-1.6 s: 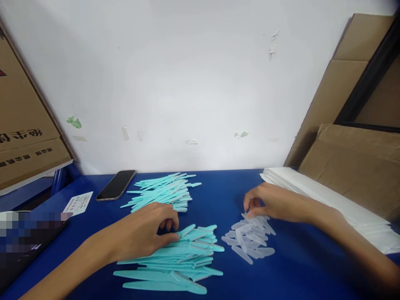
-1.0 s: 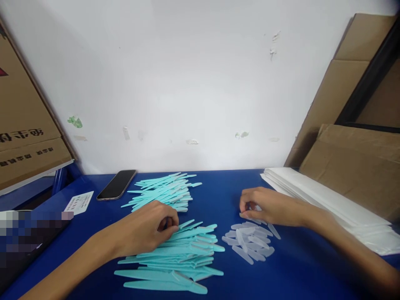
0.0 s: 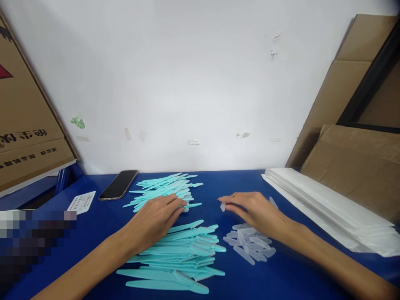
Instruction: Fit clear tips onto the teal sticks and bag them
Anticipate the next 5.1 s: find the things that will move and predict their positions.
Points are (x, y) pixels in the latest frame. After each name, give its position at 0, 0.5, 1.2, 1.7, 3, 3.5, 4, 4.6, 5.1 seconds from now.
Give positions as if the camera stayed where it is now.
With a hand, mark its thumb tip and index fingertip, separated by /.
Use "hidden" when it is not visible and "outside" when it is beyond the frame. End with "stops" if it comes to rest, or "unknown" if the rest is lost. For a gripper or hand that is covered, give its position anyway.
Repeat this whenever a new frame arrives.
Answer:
teal plastic stick: (186, 206) (190, 212) (196, 223) (175, 191) hidden hidden hidden hidden hidden
clear plastic tip: (223, 207) (215, 210) (207, 226) hidden hidden hidden hidden hidden hidden
teal plastic stick: (178, 228) (178, 228) (178, 228) (178, 228) (182, 229) (182, 227) (187, 210) (194, 213) (194, 210)
clear plastic tip: hidden hidden hidden hidden (248, 218) (234, 200) (221, 203) (216, 209) (217, 210)
left hand: (182, 208)/(187, 207) (187, 213)/(194, 209) (196, 230)/(202, 225) (173, 193)/(175, 192) (180, 224)/(177, 231) (179, 226)/(177, 229) (183, 212)/(184, 214) (189, 213)/(193, 214) (189, 212)/(194, 212)
right hand: (226, 207)/(217, 202) (222, 215)/(214, 211) (219, 230)/(212, 227) (225, 209)/(213, 199) (248, 219)/(248, 217) (236, 202)/(235, 202) (229, 206)/(218, 201) (224, 213)/(214, 208) (225, 214)/(214, 208)

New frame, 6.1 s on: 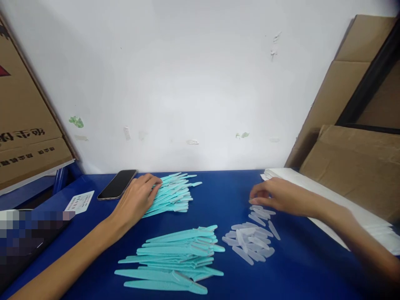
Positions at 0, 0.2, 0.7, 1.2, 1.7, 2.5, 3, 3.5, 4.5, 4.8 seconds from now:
teal plastic stick: (181, 234) (181, 234) (181, 234) (187, 231) (187, 219) (194, 221) (190, 208) (153, 181) (154, 186) (154, 187)
clear plastic tip: hidden (266, 206) (266, 202) (252, 184) (216, 206) (210, 219) (207, 209) (162, 174) hidden hidden
left hand: (159, 184)/(161, 185) (161, 187)/(162, 187) (186, 233)/(185, 231) (187, 234)/(183, 235) (187, 219)/(184, 225) (191, 221)/(193, 225) (184, 210)/(186, 209) (159, 183)/(156, 181) (158, 188)/(157, 186) (157, 190)/(155, 191)
right hand: (249, 203)/(251, 203) (262, 207)/(259, 205) (268, 200)/(273, 204) (253, 183)/(253, 184) (223, 208)/(217, 207) (214, 221)/(207, 220) (215, 217)/(206, 208) (226, 207)/(216, 203) (223, 211)/(213, 208) (223, 212)/(213, 208)

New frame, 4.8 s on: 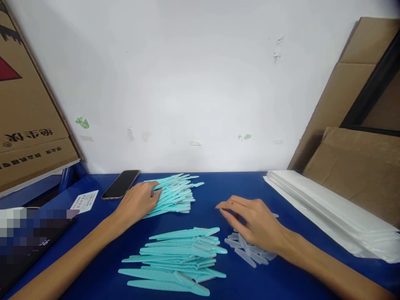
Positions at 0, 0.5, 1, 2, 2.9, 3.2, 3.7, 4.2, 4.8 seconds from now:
teal plastic stick: (186, 234) (186, 234) (186, 234) (186, 234) (190, 225) (191, 217) (191, 209) (193, 210) (195, 207)
clear plastic tip: hidden hidden hidden (258, 209) (254, 209) (243, 196) (225, 205) (226, 198) (225, 203)
left hand: (160, 190)/(158, 191) (158, 185)/(158, 186) (162, 186)/(166, 184) (189, 233)/(188, 231) (188, 225)/(190, 228) (185, 211)/(190, 217) (185, 210)/(192, 211) (187, 213)/(195, 212) (186, 210)/(194, 209)
right hand: (226, 213)/(216, 209) (225, 214)/(215, 211) (225, 215)/(216, 213) (258, 209)/(258, 208) (252, 208)/(254, 210) (243, 191)/(243, 194) (228, 207)/(222, 205) (233, 203)/(219, 191) (230, 207)/(224, 206)

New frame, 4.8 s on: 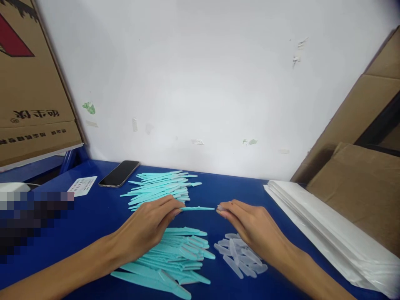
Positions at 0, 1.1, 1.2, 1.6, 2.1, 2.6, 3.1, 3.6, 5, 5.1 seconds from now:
teal plastic stick: (186, 208) (161, 178) (160, 177) hidden hidden hidden hidden hidden hidden hidden
teal plastic stick: (177, 231) (177, 231) (177, 231) (177, 231) (180, 226) (182, 213) (188, 214) (193, 229) hidden hidden
clear plastic tip: hidden (248, 217) (248, 217) (248, 217) (235, 203) (216, 214) (213, 217) (206, 230) hidden hidden
left hand: (178, 210)/(187, 209) (163, 183)/(166, 181) (160, 179)/(161, 179) (165, 187)/(166, 185) (180, 225)/(176, 229) (178, 211)/(183, 212) (181, 216)/(192, 214) (178, 227)/(202, 224) (181, 231)/(179, 232) (182, 230)/(177, 232)
right hand: (223, 213)/(218, 210) (236, 198)/(233, 197) (241, 202)/(239, 204) (248, 216)/(246, 218) (240, 203)/(237, 209) (220, 218)/(210, 208) (217, 220)/(211, 217) (209, 236)/(202, 230) (242, 241)/(242, 236) (241, 240)/(241, 237)

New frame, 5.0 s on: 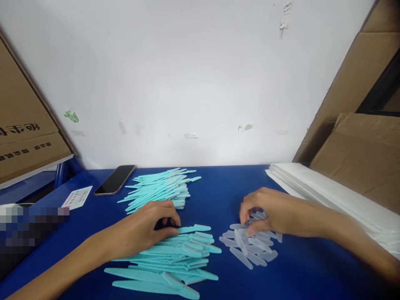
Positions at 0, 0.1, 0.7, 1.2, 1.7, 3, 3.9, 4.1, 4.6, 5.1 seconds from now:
teal plastic stick: (179, 230) (180, 229) (184, 214) (183, 211) (186, 211) (152, 179) hidden hidden hidden hidden
clear plastic tip: (246, 227) (245, 226) (240, 218) (222, 203) (219, 206) hidden hidden hidden hidden hidden
clear plastic tip: hidden hidden hidden hidden hidden hidden (265, 215) (263, 212) (251, 201) (234, 209)
left hand: (181, 231)/(180, 231) (182, 229)/(178, 232) (178, 216)/(179, 218) (179, 212)/(182, 213) (178, 214)/(184, 214) (154, 181)/(154, 181) (179, 234)/(178, 229) (181, 237)/(179, 235) (183, 232)/(179, 239) (184, 231)/(179, 238)
right hand: (248, 232)/(246, 227) (246, 231)/(246, 227) (241, 216)/(240, 216) (226, 206)/(219, 205) (222, 209)/(216, 207) (236, 193)/(233, 195) (271, 220)/(267, 215) (265, 213)/(267, 216) (256, 203)/(260, 208) (239, 211)/(243, 215)

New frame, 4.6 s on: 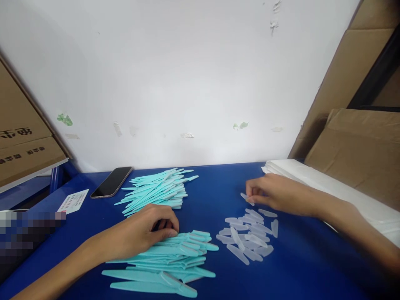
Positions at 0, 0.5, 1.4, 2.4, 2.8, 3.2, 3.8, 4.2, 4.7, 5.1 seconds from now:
teal plastic stick: (178, 236) (178, 236) (181, 226) (184, 212) (185, 216) (185, 218) (142, 183) (138, 187) (146, 191) (150, 188)
clear plastic tip: (247, 198) (230, 207) hidden (215, 206) (210, 214) (211, 217) hidden hidden hidden hidden
clear plastic tip: (268, 213) (268, 213) (268, 213) (268, 213) (268, 213) (268, 213) (268, 213) (268, 213) (266, 214) (254, 204)
left hand: (180, 231)/(176, 239) (181, 230)/(176, 238) (180, 225)/(181, 227) (176, 212)/(172, 218) (176, 218)/(181, 220) (175, 219)/(182, 220) (149, 181)/(149, 184) (151, 184)/(150, 187) (157, 187)/(158, 189) (176, 235)/(176, 235)
right hand: (251, 200)/(256, 205) (234, 209)/(239, 213) unknown

